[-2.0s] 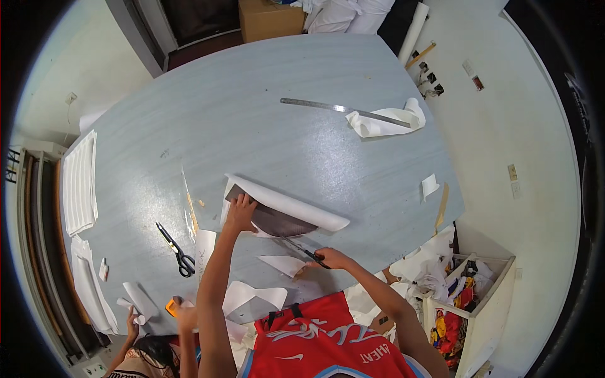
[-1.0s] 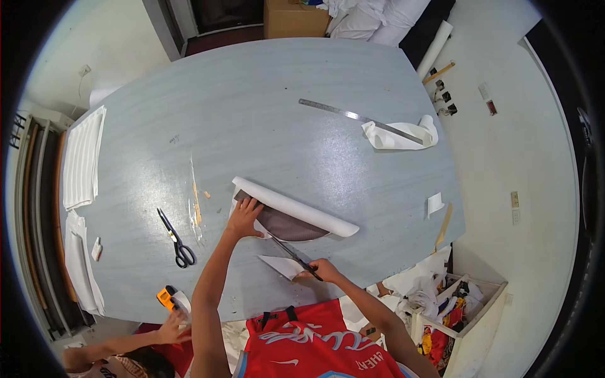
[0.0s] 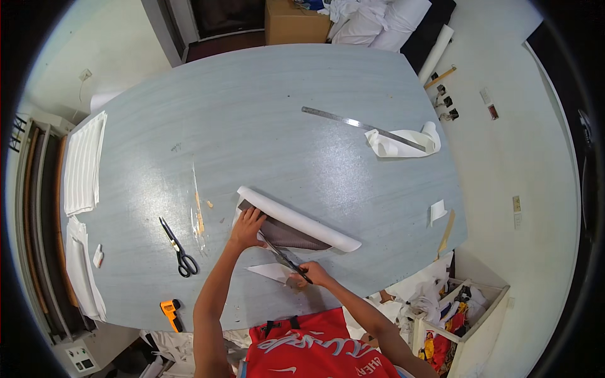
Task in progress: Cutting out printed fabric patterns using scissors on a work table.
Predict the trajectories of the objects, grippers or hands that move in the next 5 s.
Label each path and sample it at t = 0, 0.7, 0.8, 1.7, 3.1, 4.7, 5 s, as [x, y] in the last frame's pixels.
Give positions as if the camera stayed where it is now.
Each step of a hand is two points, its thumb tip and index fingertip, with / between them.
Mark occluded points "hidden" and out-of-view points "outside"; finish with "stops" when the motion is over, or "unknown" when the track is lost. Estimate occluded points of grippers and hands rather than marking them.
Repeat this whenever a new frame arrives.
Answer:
black-handled scissors: [285, 259] [281, 251] [280, 249] [302, 278] [290, 277] [293, 274] [294, 271]
curled white paper pattern piece with dark print: [294, 225] [293, 223] [294, 222] [312, 207] stops
left hand: [265, 245]/[265, 215] [267, 248]/[268, 217] [268, 247]/[269, 217] [269, 231]/[263, 207] [274, 232]/[260, 213] [265, 224]/[263, 223] [265, 223]/[261, 222]
right hand: [290, 276]/[302, 278] [273, 260]/[291, 261] [271, 258]/[288, 259] [300, 291]/[310, 292] [284, 294]/[293, 296] [288, 287]/[300, 289] [288, 283]/[303, 287]

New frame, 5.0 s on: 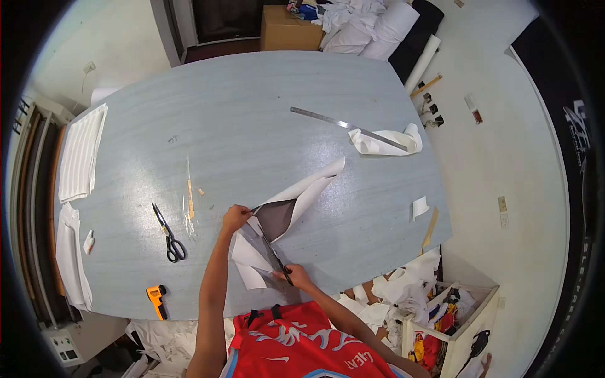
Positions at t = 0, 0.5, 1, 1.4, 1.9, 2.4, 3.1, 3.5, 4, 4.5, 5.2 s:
black-handled scissors: [279, 262] [280, 257] [276, 256] [280, 258] [300, 281] [298, 280] [306, 273] [304, 271] [308, 272] stops
curled white paper pattern piece with dark print: [297, 199] [296, 191] [295, 193] [297, 191] [273, 194] [266, 202] [259, 206] [249, 215] [248, 217] [248, 216] [238, 218]
left hand: [251, 215]/[248, 214] [262, 219]/[258, 210] [254, 212]/[251, 211] [253, 215]/[250, 213] [283, 240]/[282, 241] [290, 242]/[284, 243] [306, 221]/[310, 213] [295, 223]/[298, 214] [296, 231]/[299, 215] [295, 235]/[298, 216] [289, 223]/[288, 219]
right hand: [273, 273]/[288, 278] [276, 269]/[291, 272] [271, 265]/[285, 272] [275, 266]/[288, 272] [292, 291]/[298, 298] [288, 285]/[293, 296] [291, 280]/[294, 292] [288, 277]/[292, 287] [295, 281]/[300, 291] stops

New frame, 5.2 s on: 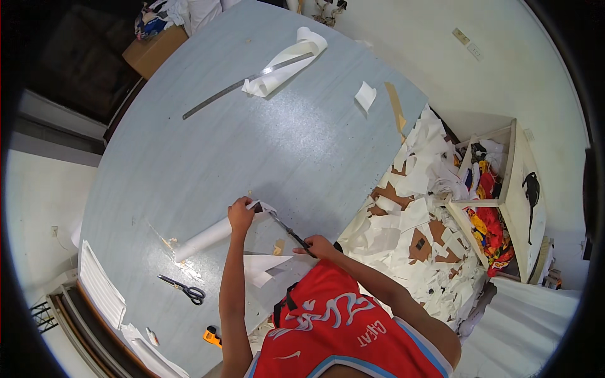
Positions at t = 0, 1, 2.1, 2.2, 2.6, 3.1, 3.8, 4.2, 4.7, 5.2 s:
black-handled scissors: [297, 237] [294, 213] hidden hidden hidden hidden hidden hidden hidden hidden
curled white paper pattern piece with dark print: [216, 233] [222, 276] [478, 235] [485, 229] [519, 246] [545, 250] [532, 230] [530, 234] stops
left hand: [253, 206]/[251, 203] [239, 280]/[236, 268] [491, 225]/[487, 222] [502, 222]/[499, 219] [532, 237]/[530, 235] [546, 241]/[547, 246] [527, 246]/[529, 247] [522, 250]/[523, 251] [528, 247]/[528, 245] [536, 225]/[533, 231]
right hand: [293, 251]/[311, 252] [268, 248]/[267, 243] [487, 241]/[492, 238] [489, 239]/[485, 241] [517, 258]/[517, 255] [549, 258]/[548, 252] [530, 246]/[534, 241] [540, 237]/[539, 232] [533, 235]/[536, 229] [533, 237]/[536, 234]

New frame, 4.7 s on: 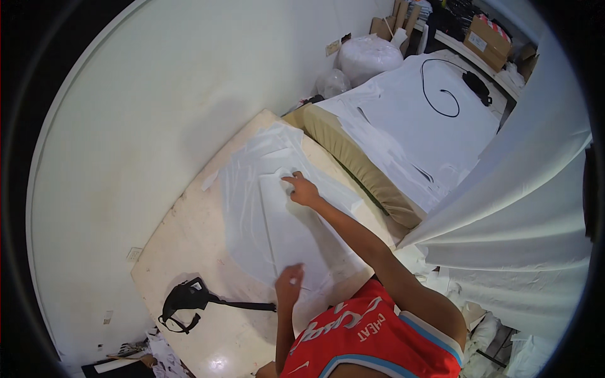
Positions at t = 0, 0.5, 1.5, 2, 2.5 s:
curled white paper pattern piece with dark print: [298, 232] [296, 218] [300, 246] [300, 233] [300, 233]
left hand: [302, 272]/[299, 266] [262, 214]/[283, 208] [259, 239]/[257, 237] [315, 350]/[312, 346] [305, 372]/[302, 367]
right hand: [295, 193]/[283, 179] [299, 196]/[292, 184] [297, 235]/[295, 221] [387, 316]/[390, 314] [384, 323]/[380, 323]

